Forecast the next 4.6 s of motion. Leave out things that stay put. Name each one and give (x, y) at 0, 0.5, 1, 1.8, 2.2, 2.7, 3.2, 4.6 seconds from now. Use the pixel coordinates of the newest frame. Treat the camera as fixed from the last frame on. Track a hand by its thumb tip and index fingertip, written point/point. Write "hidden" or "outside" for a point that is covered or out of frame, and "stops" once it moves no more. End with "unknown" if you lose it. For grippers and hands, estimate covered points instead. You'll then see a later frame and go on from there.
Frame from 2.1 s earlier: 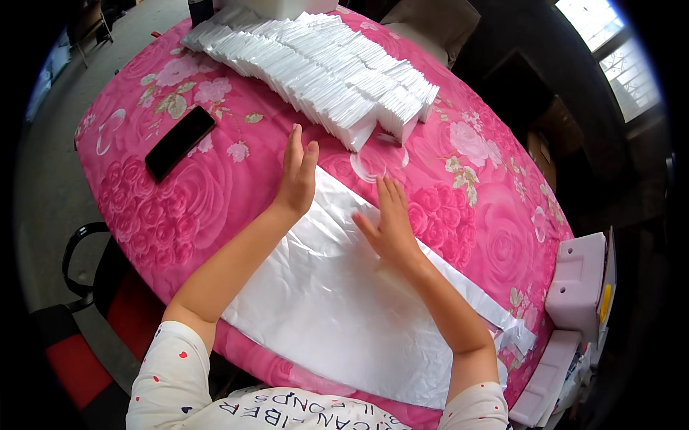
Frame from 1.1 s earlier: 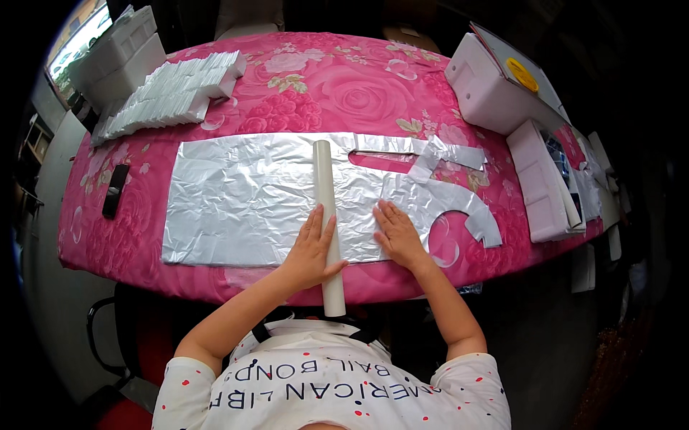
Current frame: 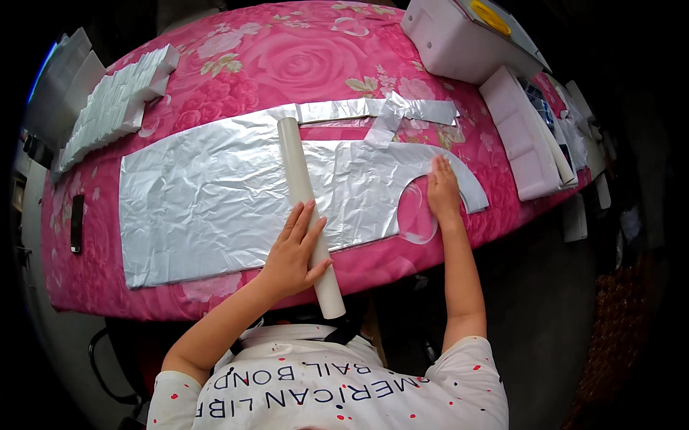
white plastic pipe: (308, 218) (299, 218) (277, 220) (285, 217) (279, 209) (279, 209) (279, 209) (258, 225)
thin white plastic apron: (280, 191) (276, 193) (253, 197) (248, 194) (251, 192) (245, 191) (211, 188) (219, 200)
left hand: (327, 260)/(323, 220) (331, 258)/(327, 219) (179, 231)/(183, 230) (289, 221)/(286, 187) (288, 224)/(284, 190) (290, 226)/(285, 190) (274, 245)/(267, 208) (167, 248)/(148, 221)
right hand: (427, 174)/(433, 158) (422, 185)/(429, 184) (305, 283)/(321, 257) (298, 213)/(318, 223) (345, 95)/(338, 95) (322, 77)/(313, 67) (167, 265)/(145, 253) (238, 292)/(220, 264)

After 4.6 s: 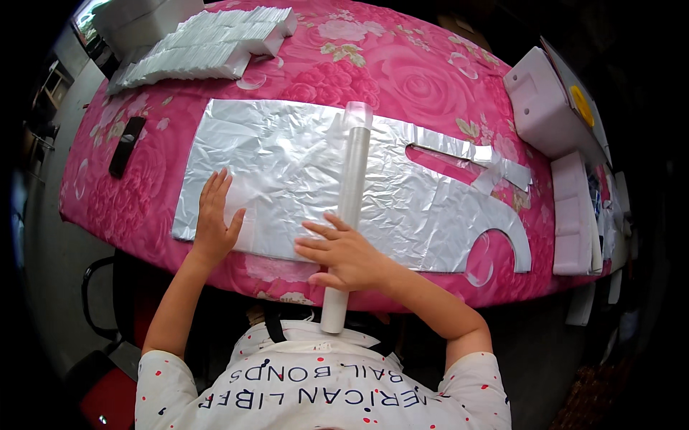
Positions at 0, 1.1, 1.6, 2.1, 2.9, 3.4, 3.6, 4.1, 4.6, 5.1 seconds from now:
white plastic pipe: (347, 224) (216, 216) (290, 197) (304, 234) (294, 275) (291, 296) (325, 252) (349, 213) (368, 209) (369, 239)
thin white plastic apron: (296, 181) (216, 173) (299, 146) (334, 189) (323, 242) (404, 197) (374, 196) (366, 185) (357, 180) (344, 210)
left hand: (240, 211)/(230, 177) (225, 282)/(211, 252) (274, 285)/(297, 274) (289, 252)/(304, 270) (271, 314)/(282, 315) (254, 323)/(261, 297) (306, 270)/(313, 242) (341, 287)/(358, 240) (358, 304)/(361, 253) (345, 310)/(354, 265)
right hand: (312, 283)/(300, 249) (204, 186)/(225, 144) (278, 163)/(274, 138) (306, 203)/(312, 193) (362, 190)/(364, 197) (460, 152)/(459, 160) (422, 146)/(424, 155) (395, 140)/(397, 148) (388, 228)/(386, 201) (395, 254)/(389, 226)

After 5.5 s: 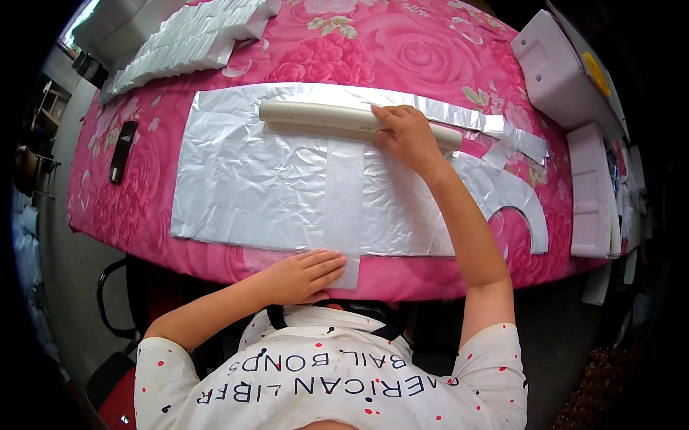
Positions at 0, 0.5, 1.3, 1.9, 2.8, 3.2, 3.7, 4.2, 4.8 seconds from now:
thin white plastic apron: (344, 196) (345, 219) (349, 192) (350, 182) (354, 188) (360, 194) (343, 188) (288, 281) (373, 62)
left hand: (325, 296)/(343, 269) (322, 278)/(340, 257) (350, 230)/(346, 188) (332, 212)/(347, 192) (348, 205)/(340, 161) (376, 227)/(355, 167) (280, 287)/(288, 280) (274, 290)/(272, 272) (287, 270)/(284, 241)
right hand: (385, 135)/(375, 110) (361, 245)/(346, 226) (356, 198)/(361, 198) (373, 199)/(350, 183) (365, 190)/(368, 203) (365, 196)/(377, 198) (313, 206)/(327, 165) (293, 271)/(297, 264) (398, 134)/(404, 113)

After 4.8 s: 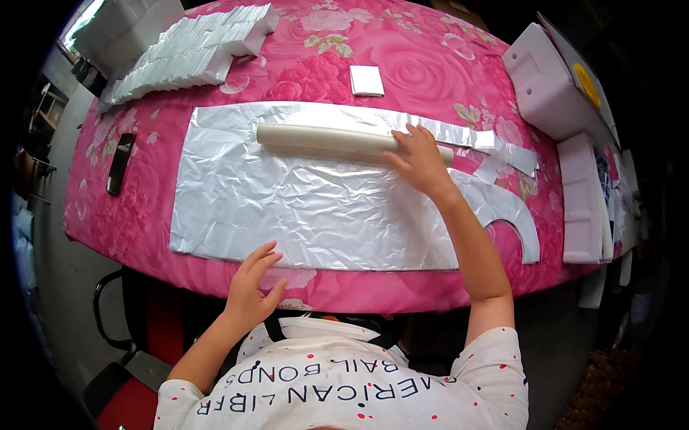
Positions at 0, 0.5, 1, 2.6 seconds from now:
white plastic pipe: (355, 143) (365, 204) (385, 217) (381, 222)
thin white plastic apron: (328, 186) (328, 186) (365, 191) (337, 181)
left hand: (284, 285)/(281, 257) (386, 261)/(391, 220) (396, 277)/(411, 243) (368, 226)/(370, 192)
right hand: (390, 151)/(397, 130) (440, 225)/(447, 199) (514, 221)/(517, 220) (394, 118)/(383, 132)

